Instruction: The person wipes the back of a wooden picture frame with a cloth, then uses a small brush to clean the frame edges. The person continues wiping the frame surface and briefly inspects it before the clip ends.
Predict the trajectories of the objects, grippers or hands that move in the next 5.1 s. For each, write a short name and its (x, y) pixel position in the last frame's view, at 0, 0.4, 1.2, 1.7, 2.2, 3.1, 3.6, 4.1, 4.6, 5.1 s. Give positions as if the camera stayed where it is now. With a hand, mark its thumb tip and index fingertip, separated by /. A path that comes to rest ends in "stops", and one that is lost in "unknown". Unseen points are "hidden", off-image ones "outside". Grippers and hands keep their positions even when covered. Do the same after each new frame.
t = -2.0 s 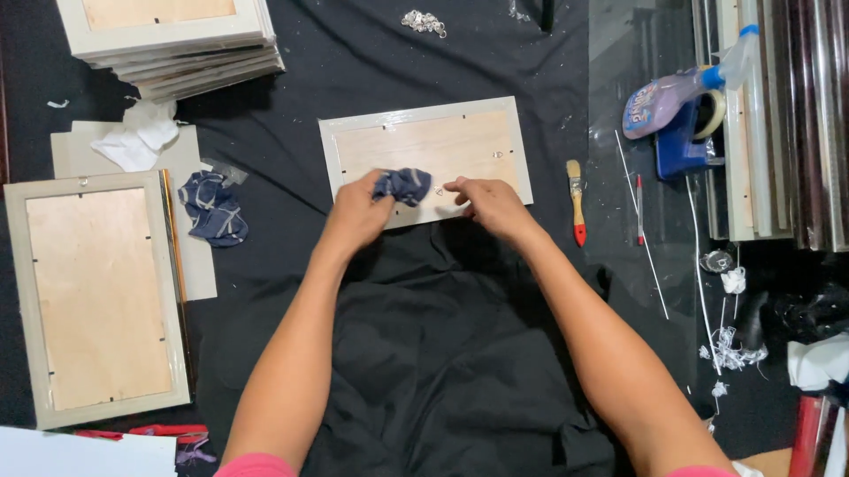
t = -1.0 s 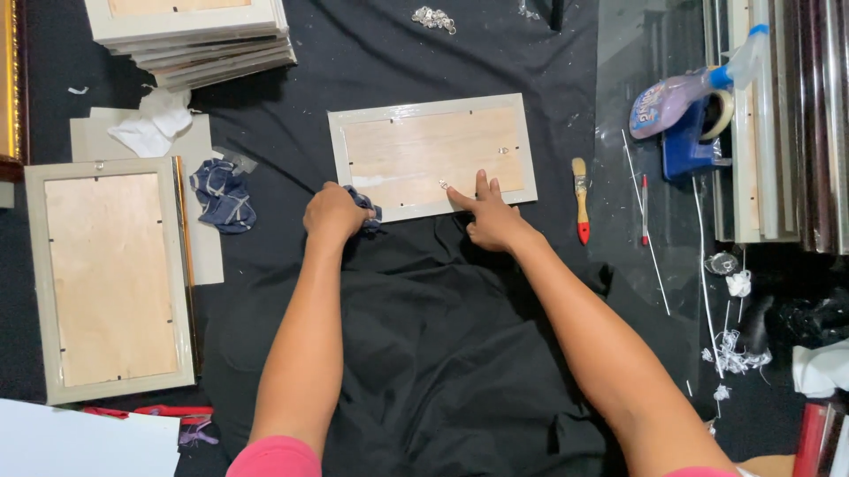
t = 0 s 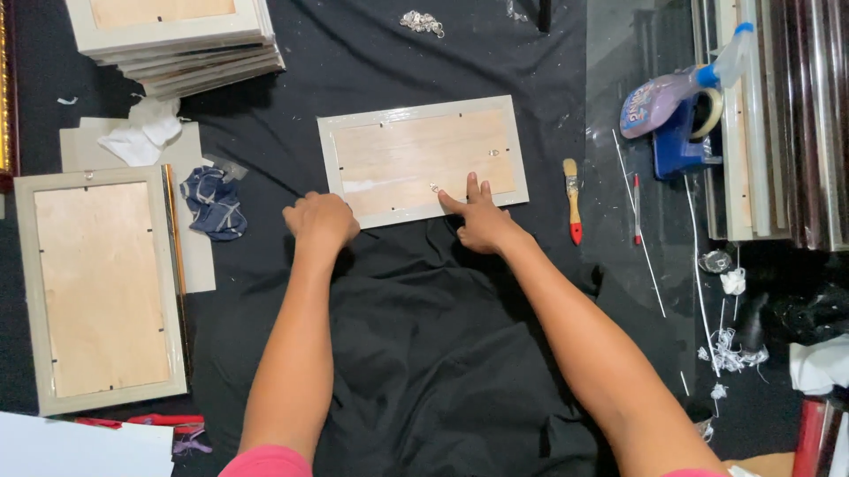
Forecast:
navy checked cloth: (354, 187) (385, 203) (434, 194) (457, 196) (466, 175) (469, 177) (521, 145) (496, 101) (478, 87) (431, 108)
left hand: (343, 213)/(331, 211) (374, 201)/(371, 203) (415, 192)/(427, 180) (432, 226)/(434, 211) (406, 224)/(399, 185) (452, 236)/(437, 189) (450, 235)/(436, 190) (449, 229)/(435, 190) (447, 230)/(435, 191) (425, 219)/(395, 182)
right hand: (463, 229)/(440, 196) (463, 229)/(442, 197) (423, 219)/(433, 154) (448, 171)/(447, 168) (465, 206)/(465, 193) (475, 194)/(480, 181) (534, 153)/(535, 145) (531, 123)/(522, 132) (496, 127)/(492, 124) (436, 137)/(447, 128)

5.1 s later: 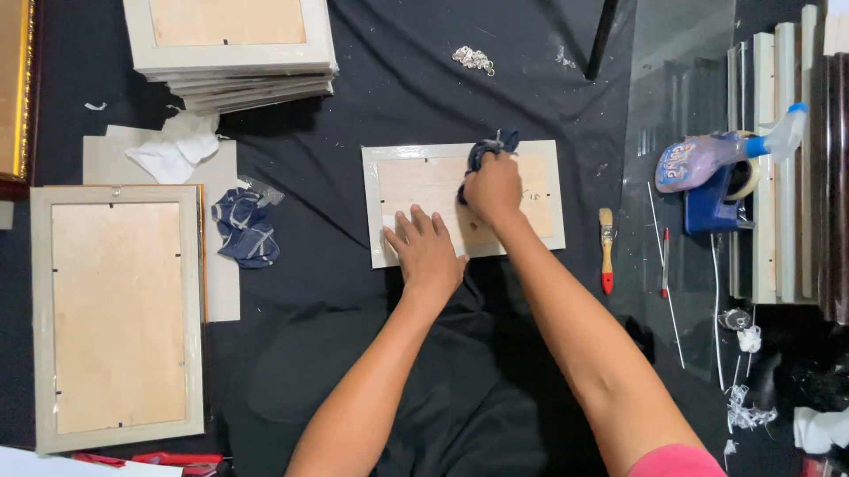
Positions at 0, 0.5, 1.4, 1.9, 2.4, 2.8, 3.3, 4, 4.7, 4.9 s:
navy checked cloth: (488, 154) (433, 191) (632, 228) (642, 216) stops
small brush with red-tipped handle: (606, 249) (606, 249) hidden hidden hidden (638, 246) (552, 237) (574, 277) (585, 232) (568, 233)
left hand: (464, 260)/(435, 219) (441, 253)/(430, 239) (406, 254)/(374, 220) (389, 227)/(346, 197) (399, 229)/(359, 202) (400, 230)/(360, 203) (400, 229)/(361, 203) (395, 225)/(354, 198) (411, 259)/(359, 198) (406, 259)/(357, 198)
right hand: (476, 174)/(486, 166) (455, 198)/(455, 203) (589, 266)/(613, 255) (611, 228)/(602, 227) (565, 220)/(562, 232) (584, 204)/(584, 222) (532, 246)/(535, 246) (544, 227)/(542, 226) (589, 205)/(582, 193) (574, 208)/(566, 226)

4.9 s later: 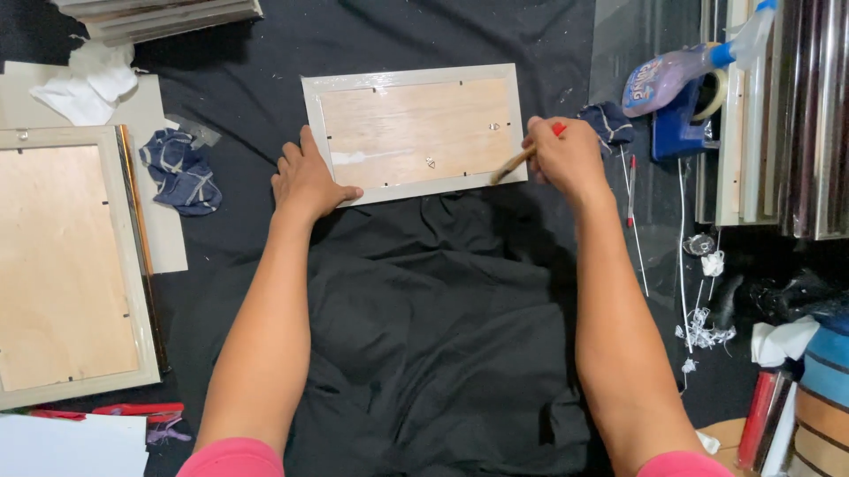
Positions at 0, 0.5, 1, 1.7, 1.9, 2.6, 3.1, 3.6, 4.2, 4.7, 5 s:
small brush with red-tipped handle: (525, 154) (503, 159) (553, 129) (546, 127) (544, 123) (538, 80) (516, 76) (417, 98) (337, 77) (338, 126) (354, 207)
left hand: (358, 193)/(301, 129) (359, 194)/(302, 127) (358, 195)/(302, 128) (358, 191)/(303, 129) (358, 186)/(302, 128) (351, 170)/(291, 124) (352, 172)/(294, 127) (350, 166)/(295, 128) (320, 162)/(287, 129) (281, 143)/(263, 115) (287, 138)/(267, 116)
right hand: (530, 125)/(523, 147) (506, 150)/(508, 146) (559, 126)/(555, 126) (558, 123)/(555, 127) (535, 119)/(537, 117) (543, 83)/(545, 74) (521, 84)/(521, 72) (422, 96)/(417, 92) (344, 83)/(340, 70) (346, 127)/(338, 118) (361, 201)/(359, 197)

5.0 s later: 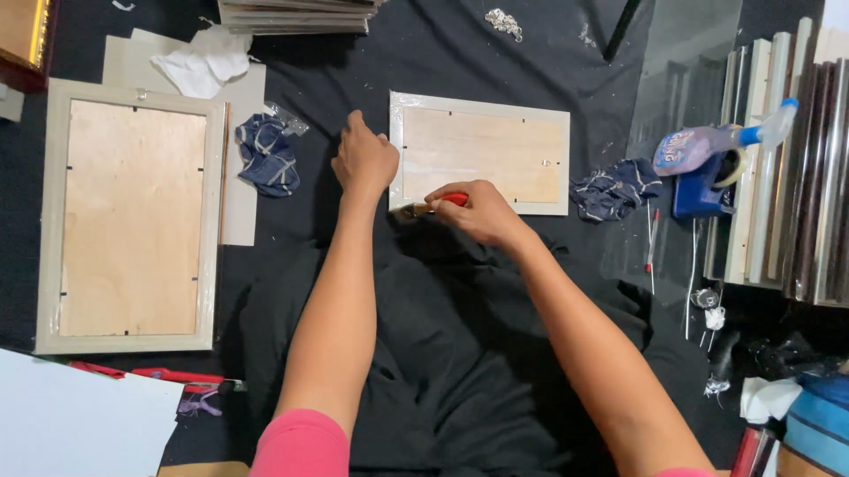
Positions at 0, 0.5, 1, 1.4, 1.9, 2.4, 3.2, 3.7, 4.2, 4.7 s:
navy checked cloth: (616, 189) (616, 189) (616, 189) (616, 189) (616, 189) (649, 157) (437, 131) (416, 118) (426, 131) (520, 142)
small brush with red-tipped handle: (430, 207) (434, 204) (568, 193) (594, 184) (600, 229) stops
left hand: (376, 136)/(358, 115) (386, 155)/(370, 134) (414, 169)/(379, 139) (418, 167)/(379, 137) (414, 161)/(377, 134) (409, 158)/(372, 132) (412, 180)/(384, 129) (413, 180)/(386, 131) (418, 179)/(396, 127) (421, 181)/(397, 125)
right hand: (437, 202)/(429, 200) (443, 204)/(437, 195) (566, 195)/(561, 184) (594, 173)/(590, 178) (596, 202)/(626, 203) (673, 162)/(668, 168) (413, 154)/(416, 145) (416, 130)/(411, 121) (424, 146)/(418, 135) (521, 155)/(518, 146)

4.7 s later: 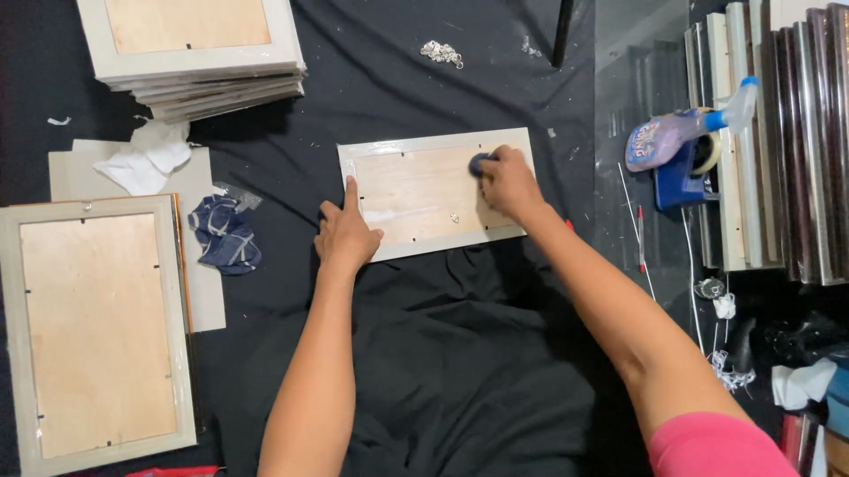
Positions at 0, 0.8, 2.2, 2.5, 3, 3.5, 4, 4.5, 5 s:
navy checked cloth: (483, 164) (486, 199) (388, 219) (387, 217) (395, 195) (484, 157) (486, 213) (540, 211) (491, 228)
left hand: (379, 232)/(346, 181) (377, 232)/(346, 181) (358, 222)/(346, 183) (355, 227)/(346, 184) (349, 231)/(347, 183) (358, 225)/(348, 186) stops
right hand: (486, 179)/(481, 169) (495, 211)/(490, 206) (393, 232)/(388, 230) (388, 233)/(380, 231) (407, 207)/(398, 197) (486, 171)/(482, 161) (485, 231)/(480, 224) (542, 216)/(534, 208) (493, 227)/(485, 222)

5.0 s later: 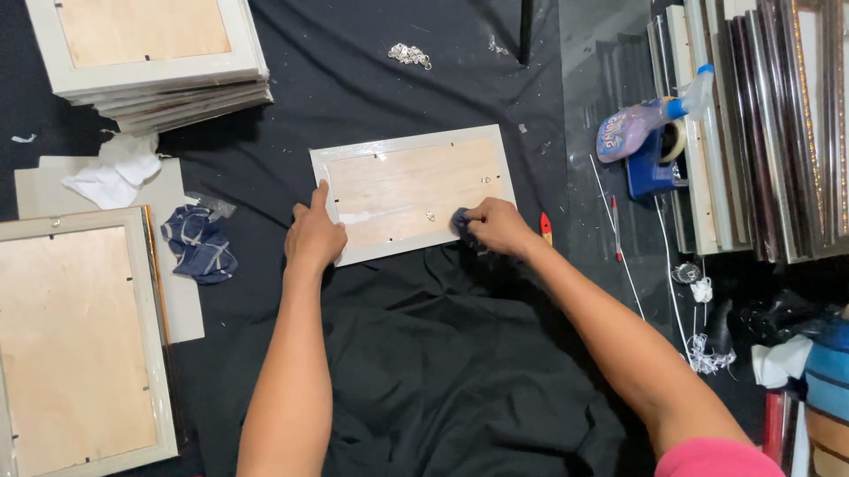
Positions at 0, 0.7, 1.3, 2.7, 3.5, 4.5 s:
navy checked cloth: (464, 223) (544, 197) (578, 221) stops
small brush with red-tipped handle: (547, 232) (547, 232) hidden (548, 228) (526, 201) (534, 158)
left hand: (338, 225)/(321, 186) (333, 219)/(312, 185) (318, 206)/(295, 199) (366, 211)/(349, 200) (362, 212)/(335, 199) (359, 206)/(335, 201)
right hand: (471, 223)/(464, 218) (547, 206)/(542, 199) (502, 214)/(512, 201) (544, 222)/(554, 217) (522, 197)/(523, 193) (536, 161)/(535, 152)

